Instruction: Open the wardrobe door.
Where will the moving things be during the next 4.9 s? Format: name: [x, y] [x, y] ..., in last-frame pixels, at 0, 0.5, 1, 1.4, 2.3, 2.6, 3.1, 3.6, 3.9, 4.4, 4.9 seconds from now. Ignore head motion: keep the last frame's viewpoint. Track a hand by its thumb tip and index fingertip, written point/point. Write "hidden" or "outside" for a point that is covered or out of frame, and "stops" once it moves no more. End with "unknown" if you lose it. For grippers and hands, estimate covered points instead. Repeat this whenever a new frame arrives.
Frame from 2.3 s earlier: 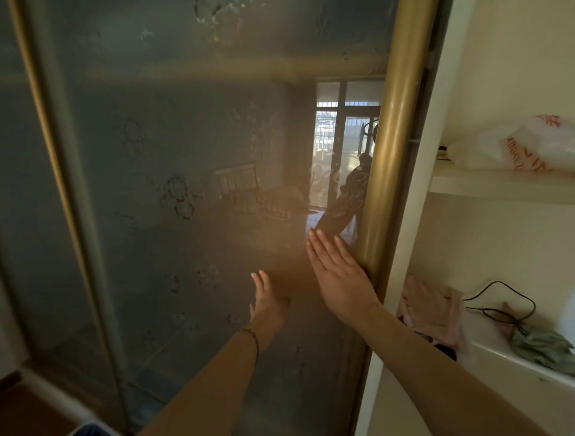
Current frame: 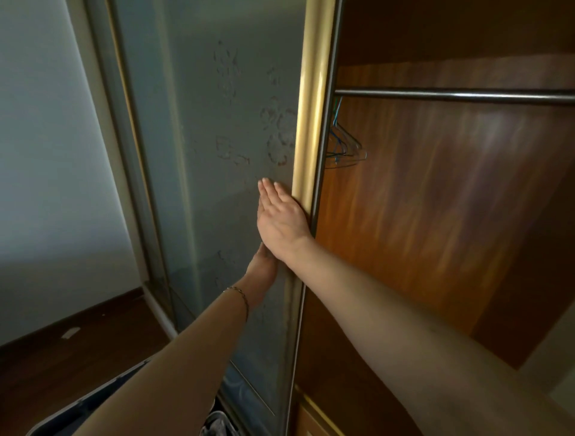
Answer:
frosted glass sliding door with gold frame: [225, 207] [216, 194] [196, 176] [185, 167] [168, 157] [166, 154] [163, 165] [159, 158] [156, 154] [156, 147] [153, 138]
left hand: [276, 251]/[277, 243] [268, 241]/[266, 243] [249, 228]/[241, 224] [241, 212]/[232, 206] [222, 190]/[216, 185] [211, 188]/[208, 182] [198, 181]/[198, 178] [188, 174]/[188, 172] [186, 175]/[187, 174] [182, 175]/[193, 181] [181, 180]/[186, 180]
right hand: [261, 210]/[262, 185] [243, 200]/[244, 180] [241, 177]/[239, 170] [254, 157]/[238, 141] [219, 146]/[208, 134] [207, 143]/[199, 134] [195, 139]/[187, 130] [187, 137]/[179, 127] [184, 135]/[174, 122] [180, 134]/[169, 122] [177, 133]/[164, 119]

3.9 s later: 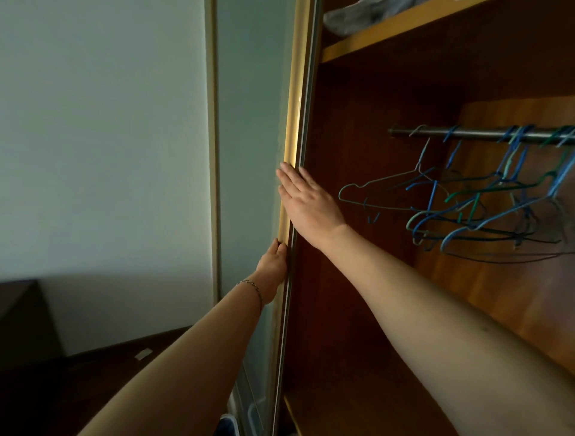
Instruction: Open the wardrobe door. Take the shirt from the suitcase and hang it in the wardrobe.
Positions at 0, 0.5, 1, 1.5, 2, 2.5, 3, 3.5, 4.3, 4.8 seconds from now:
frosted glass sliding door with gold frame: [252, 207] [254, 198] [251, 187] [254, 351] stops
left hand: [282, 243]/[283, 238] [277, 242]/[289, 250] [275, 252]/[282, 255] [193, 288]/[203, 289] outside outside outside outside outside outside
right hand: [291, 193]/[281, 174] [286, 190]/[275, 172] [283, 189]/[270, 168] [262, 269]/[272, 287] outside outside outside outside outside outside

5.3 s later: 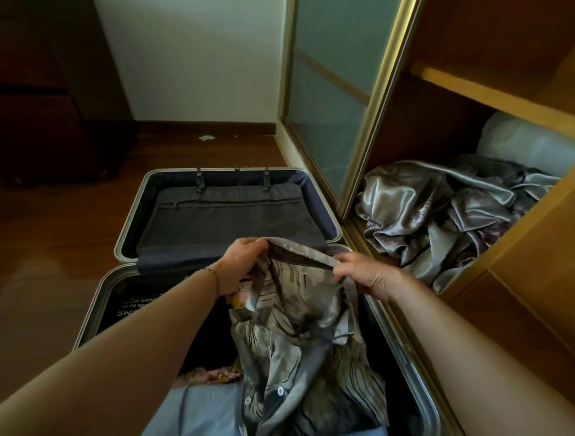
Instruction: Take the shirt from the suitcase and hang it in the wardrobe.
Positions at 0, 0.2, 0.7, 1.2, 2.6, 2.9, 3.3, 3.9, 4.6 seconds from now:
grey marble-patterned shirt: [305, 337] [303, 336] [302, 281] [290, 163] [272, 286] [275, 276] [288, 239] hidden hidden
left hand: [267, 243]/[276, 251] [251, 231]/[261, 242] [247, 193]/[244, 201] outside/[208, 57] [211, 228]/[215, 240] [221, 222]/[221, 233] [235, 196]/[233, 206] outside unknown
right hand: [330, 280]/[319, 274] [327, 282]/[326, 288] [341, 196]/[333, 213] [364, 44]/[338, 83] [312, 258]/[311, 265] [322, 240]/[319, 238] [331, 208]/[329, 200] outside unknown

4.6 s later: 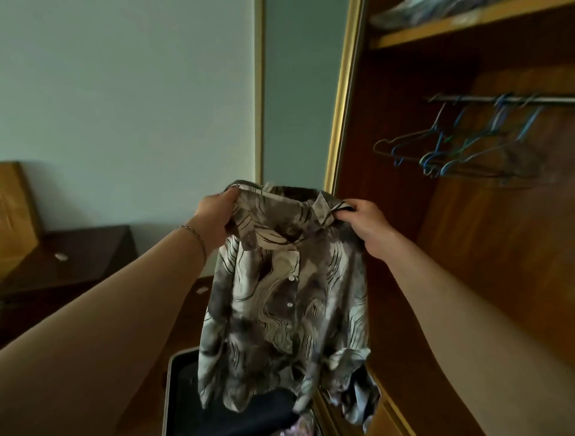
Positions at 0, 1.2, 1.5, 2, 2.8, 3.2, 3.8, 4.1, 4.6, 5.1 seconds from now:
grey marble-patterned shirt: [287, 301] [451, 292] [454, 276] [439, 257] [483, 225] [496, 227] [485, 229] [464, 247] [426, 268] [416, 258]
light blue wire hanger: hidden [508, 152] [508, 152] [508, 152] [508, 152] [515, 147] [547, 179] [547, 203] [540, 239] [484, 232]
left hand: [242, 190]/[243, 200] [406, 154]/[413, 159] [438, 142]/[444, 151] [454, 142]/[462, 152] [504, 133]/[515, 144] [508, 139]/[514, 146] [509, 148]/[511, 157] [479, 165]/[486, 173] [449, 182]/[452, 183] [470, 190]/[470, 197]
right hand: [329, 214]/[328, 209] [511, 221]/[505, 209] [527, 227]/[523, 216] [519, 232]/[496, 219] [519, 154]/[534, 143] [516, 134]/[520, 148] [570, 152]/[560, 161] outside/[573, 191] [551, 207]/[547, 217] [487, 200]/[487, 209]

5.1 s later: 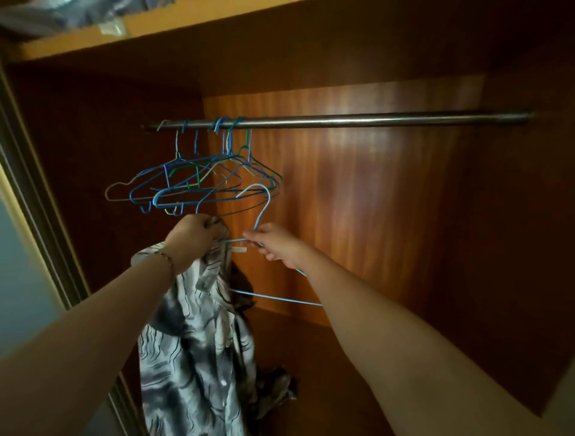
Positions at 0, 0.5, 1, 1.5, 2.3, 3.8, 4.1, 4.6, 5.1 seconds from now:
grey marble-patterned shirt: [198, 337] [194, 336] [211, 324] [205, 344] [162, 333] [153, 347] [171, 351] [183, 351] [187, 357]
light blue wire hanger: [254, 265] [252, 262] [269, 262] [262, 270] [224, 236] [205, 228] [187, 238] [186, 246] [184, 258]
left hand: [224, 228]/[226, 236] [216, 215]/[209, 221] [149, 219]/[156, 227] [206, 225]/[200, 228] [208, 207]/[194, 212] [186, 205]/[182, 207] [169, 210]/[164, 220] [159, 228]/[165, 225] [162, 245]/[172, 212]
right hand: [242, 233]/[245, 242] [246, 224]/[244, 232] [265, 222]/[263, 228] [253, 237]/[253, 244] [290, 227]/[279, 241] [209, 300]/[210, 298] [229, 270]/[221, 277] [250, 257]/[254, 253] [250, 258]/[246, 250]

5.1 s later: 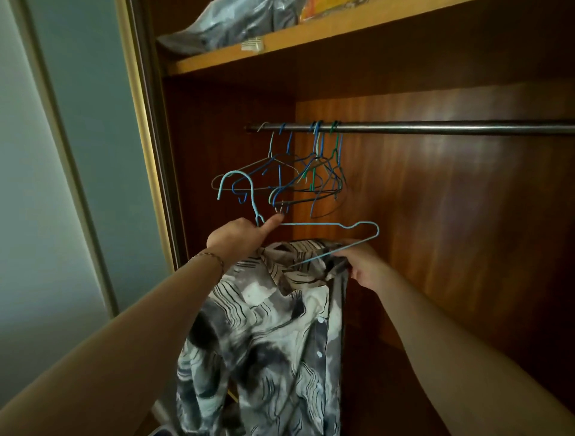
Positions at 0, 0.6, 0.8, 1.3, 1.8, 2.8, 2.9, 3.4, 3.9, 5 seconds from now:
grey marble-patterned shirt: [268, 337] [263, 333] [257, 336] [264, 336] [265, 337] [282, 338] [281, 338] [275, 336] [284, 332] [297, 331]
light blue wire hanger: [274, 247] [255, 257] [253, 262] [265, 251] [267, 251] [288, 252] [288, 253] [294, 242] [307, 232] [323, 229]
left hand: [260, 233]/[270, 205] [263, 236]/[270, 236] [258, 245]/[268, 249] [279, 223]/[280, 218] [281, 228]/[282, 216] [253, 227]/[254, 242] [263, 233]/[258, 250] [257, 221]/[263, 230] [273, 224]/[272, 229] [284, 246]/[285, 249]
right hand: [331, 258]/[327, 249] [342, 253]/[343, 246] [342, 245]/[346, 238] [305, 240]/[320, 248] [303, 239]/[301, 222] [309, 235]/[300, 217] [307, 236]/[298, 218] [313, 223]/[303, 208] [323, 216]/[310, 197] [328, 181]/[317, 183]

